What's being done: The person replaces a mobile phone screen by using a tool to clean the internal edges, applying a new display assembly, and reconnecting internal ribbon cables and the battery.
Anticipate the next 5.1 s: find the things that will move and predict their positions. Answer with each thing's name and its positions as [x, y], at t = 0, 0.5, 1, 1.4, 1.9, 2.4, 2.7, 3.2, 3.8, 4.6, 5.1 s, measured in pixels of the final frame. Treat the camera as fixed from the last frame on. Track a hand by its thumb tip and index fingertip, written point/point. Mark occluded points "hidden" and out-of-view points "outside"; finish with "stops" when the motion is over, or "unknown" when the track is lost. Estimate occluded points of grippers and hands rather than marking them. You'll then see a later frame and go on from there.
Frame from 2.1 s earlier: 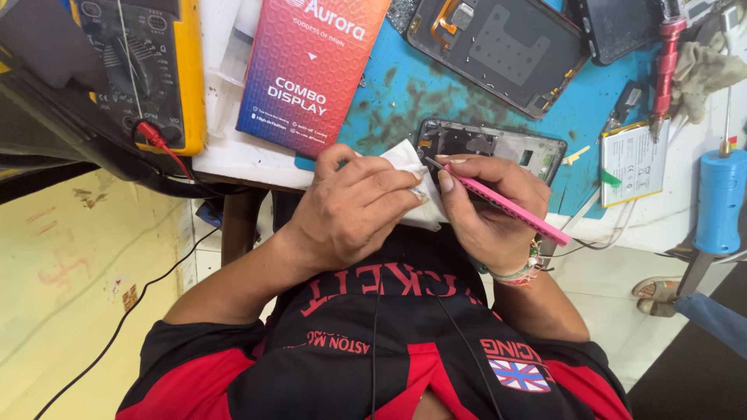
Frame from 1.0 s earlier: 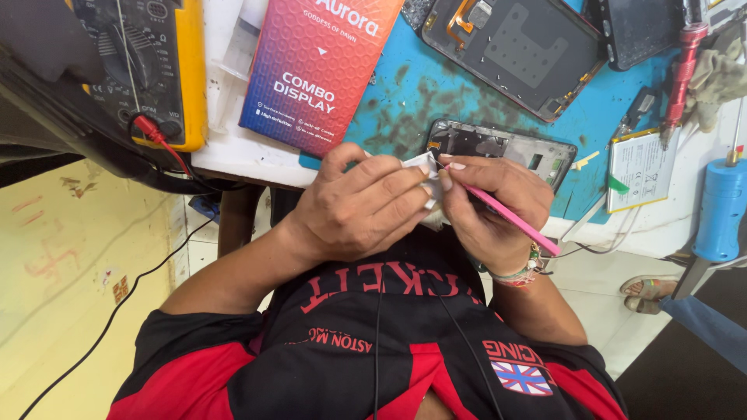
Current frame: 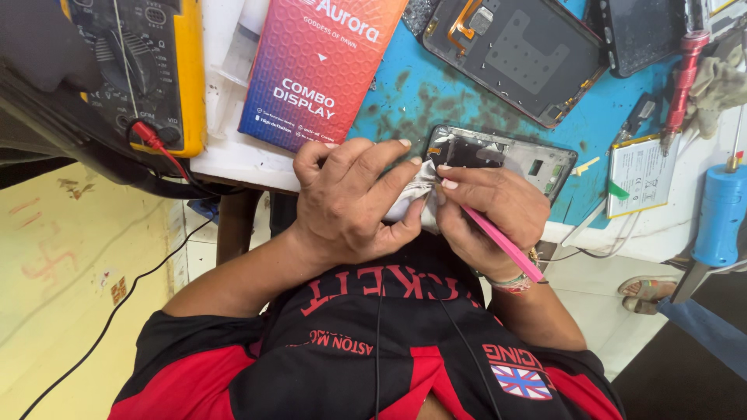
white cleaning cloth: [420, 195] [419, 196] [427, 219] [456, 288] [666, 264] [666, 264] [666, 264] [666, 264] [666, 264] [567, 208] [561, 194]
pink utility knife: [495, 236] [495, 240] [502, 224] [483, 279] [536, 239] [535, 233] [531, 236] outside [732, 181] [474, 249] [534, 243]
phone chassis frame: [502, 160] [502, 160] [502, 160] [502, 160] [502, 160] [496, 162] [494, 157] [490, 161] [488, 159] [478, 129] [480, 131]
left hand: [420, 201]/[414, 162] [423, 202]/[414, 163] [416, 189]/[409, 176] [439, 258]/[425, 242] [400, 224]/[400, 196] [433, 209]/[437, 161] [431, 180]/[442, 157] [442, 171]/[451, 153] [443, 173]/[451, 144] [441, 175]/[460, 136] [439, 178]/[459, 130]
right hand: [441, 191]/[451, 186] [441, 194]/[453, 187] [455, 180]/[469, 180] [442, 246]/[465, 237] [472, 232]/[520, 193] [451, 218]/[527, 189] [456, 219]/[534, 183] outside [702, 165]/[716, 163] [463, 193]/[491, 190] [493, 225]/[495, 189]

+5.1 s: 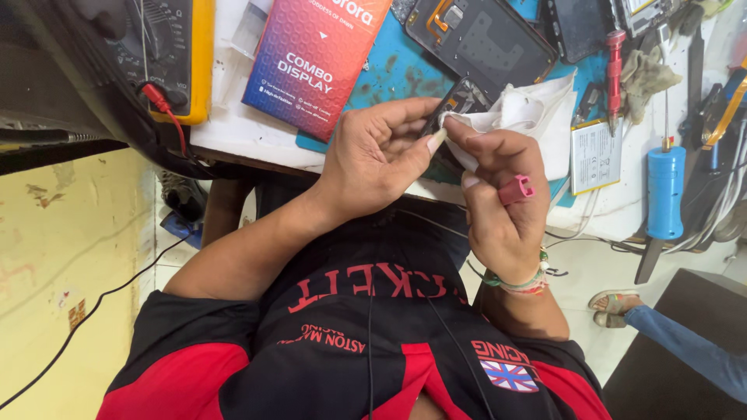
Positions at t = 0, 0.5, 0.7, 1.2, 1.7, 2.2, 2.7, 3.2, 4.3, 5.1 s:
white cleaning cloth: [531, 119] [509, 122] [517, 114] [518, 103] [520, 97] [518, 95] [519, 94] [517, 95] [520, 99] [536, 104]
pink utility knife: [515, 190] [576, 234] [509, 206] [472, 189] [470, 190] [478, 192] [475, 191] [481, 192] [454, 193] [463, 186]
right hand: [478, 181]/[478, 145] [614, 243]/[535, 191] [492, 179]/[494, 160] [453, 165]/[467, 142] [450, 159]/[465, 143] [458, 155]/[467, 141] [455, 155]/[462, 140] [458, 154]/[465, 142] [462, 142]/[454, 117] [476, 139]/[473, 120]

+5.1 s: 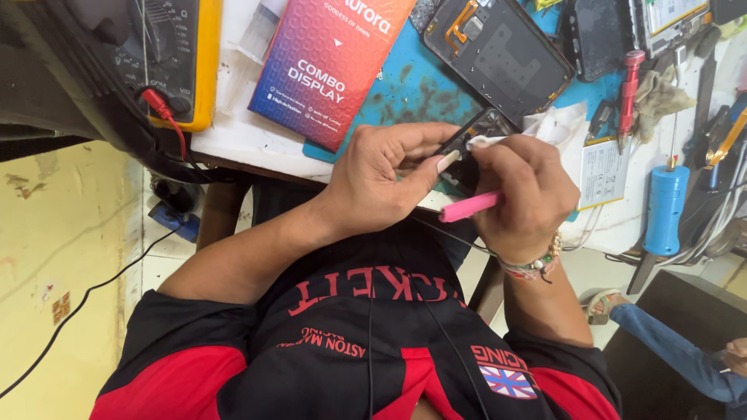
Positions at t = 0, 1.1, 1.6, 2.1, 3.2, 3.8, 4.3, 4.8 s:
white cleaning cloth: [554, 133] [559, 142] [574, 145] [676, 135] outside stops
pink utility knife: [472, 207] [457, 206] [494, 219] outside [489, 261] [707, 59] outside outside
phone chassis frame: [476, 144] [475, 142] [485, 159] [510, 163] [452, 175] [424, 166] [421, 167] [456, 116]
left hand: [442, 160]/[465, 131] [442, 155]/[458, 133] [440, 155]/[458, 135] [449, 155]/[464, 127] [463, 155]/[462, 83] [343, 77]/[466, 82] [324, 75]/[455, 77] [412, 118]/[406, 68]
right hand: [487, 158]/[486, 142] [470, 167]/[469, 150] [508, 174]/[514, 152] outside [460, 238]/[484, 204] [746, 61]/outside [594, 63]/[625, 41] [501, 137]/[508, 86]

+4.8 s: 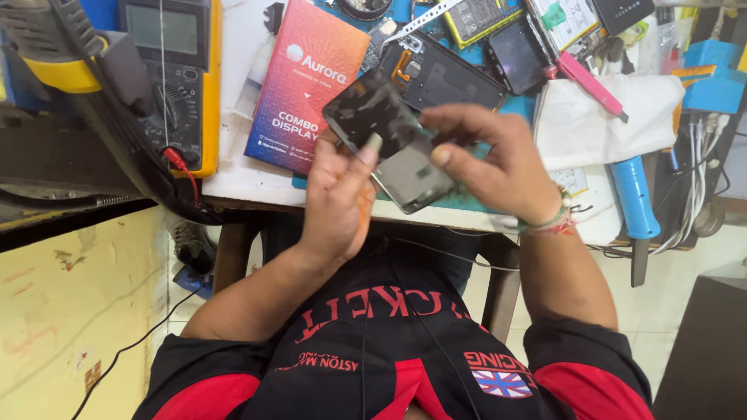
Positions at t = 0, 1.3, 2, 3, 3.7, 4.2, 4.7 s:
phone chassis frame: [391, 140] [457, 164] stops
red and blue Aurora display box: [306, 89] [365, 99] [370, 121] [337, 43] stops
new phone display panel: hidden hidden hidden [463, 161] [463, 146] [471, 150] [479, 158]
small red and white sticker: hidden hidden hidden [466, 164] [462, 151] [473, 159] [485, 158]
left hand: [367, 150]/[360, 118] [305, 127]/[309, 110] [393, 209]/[346, 54] [430, 180]/[444, 166] [429, 176]/[442, 151] [444, 181]/[447, 157] [444, 181]/[457, 157]
right hand: [435, 152]/[432, 117] [440, 143]/[482, 74] [475, 130]/[447, 126] [519, 166]/[547, 160] [461, 163]/[477, 164] [479, 165]/[510, 157] [485, 166]/[504, 167]

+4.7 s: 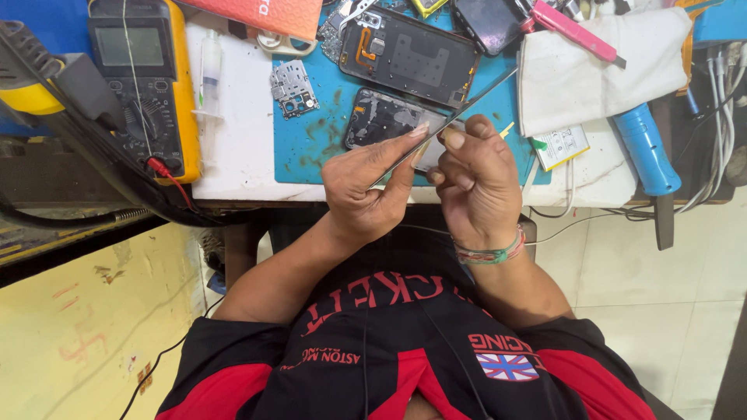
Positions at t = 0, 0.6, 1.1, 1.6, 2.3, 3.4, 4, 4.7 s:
phone chassis frame: [399, 128] [399, 128] [399, 128] [396, 141] [362, 181] [325, 158] [334, 165] [333, 152]
new phone display panel: [444, 126] [410, 103] [481, 168] [603, 187] [607, 186] [472, 150] [389, 153] [354, 140]
small red and white sticker: [456, 126] [584, 107] [531, 68] stops
left hand: [413, 155]/[418, 128] [382, 143]/[382, 115] [428, 190]/[448, 171] [375, 171]/[357, 75] [403, 194]/[383, 90] [333, 201]/[351, 59] [365, 214]/[374, 88] [334, 108]/[353, 61]
right hand: [457, 134]/[479, 133] [625, 128]/[617, 121] [494, 234]/[486, 146] [598, 249]/[578, 162] [607, 242]/[586, 162] [438, 219]/[487, 135] [381, 224]/[414, 159] [398, 207]/[406, 151]

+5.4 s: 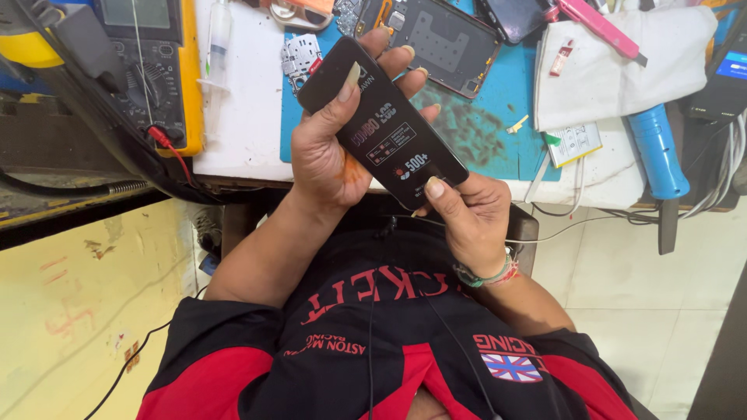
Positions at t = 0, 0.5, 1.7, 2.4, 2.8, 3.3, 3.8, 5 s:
phone chassis frame: [383, 128] [383, 133] [379, 120] [409, 124] [435, 151] [443, 149] [444, 143] [451, 144]
new phone display panel: [383, 124] [384, 128] [382, 120] [412, 124] [438, 149] [443, 146] [444, 140] [451, 142]
left hand: [347, 87]/[378, 42] [347, 83]/[369, 50] [395, 116]/[402, 51] [392, 130]/[405, 97] [416, 158]/[428, 120] [422, 166]/[427, 123] [426, 169]/[427, 118] [437, 177]/[436, 128]
right hand: [435, 184]/[420, 176] [435, 186]/[424, 181] [431, 197]/[449, 152] [434, 184]/[427, 159] [452, 157]/[486, 101] [443, 149]/[479, 101] [438, 144]/[474, 93] [449, 151]/[492, 95]

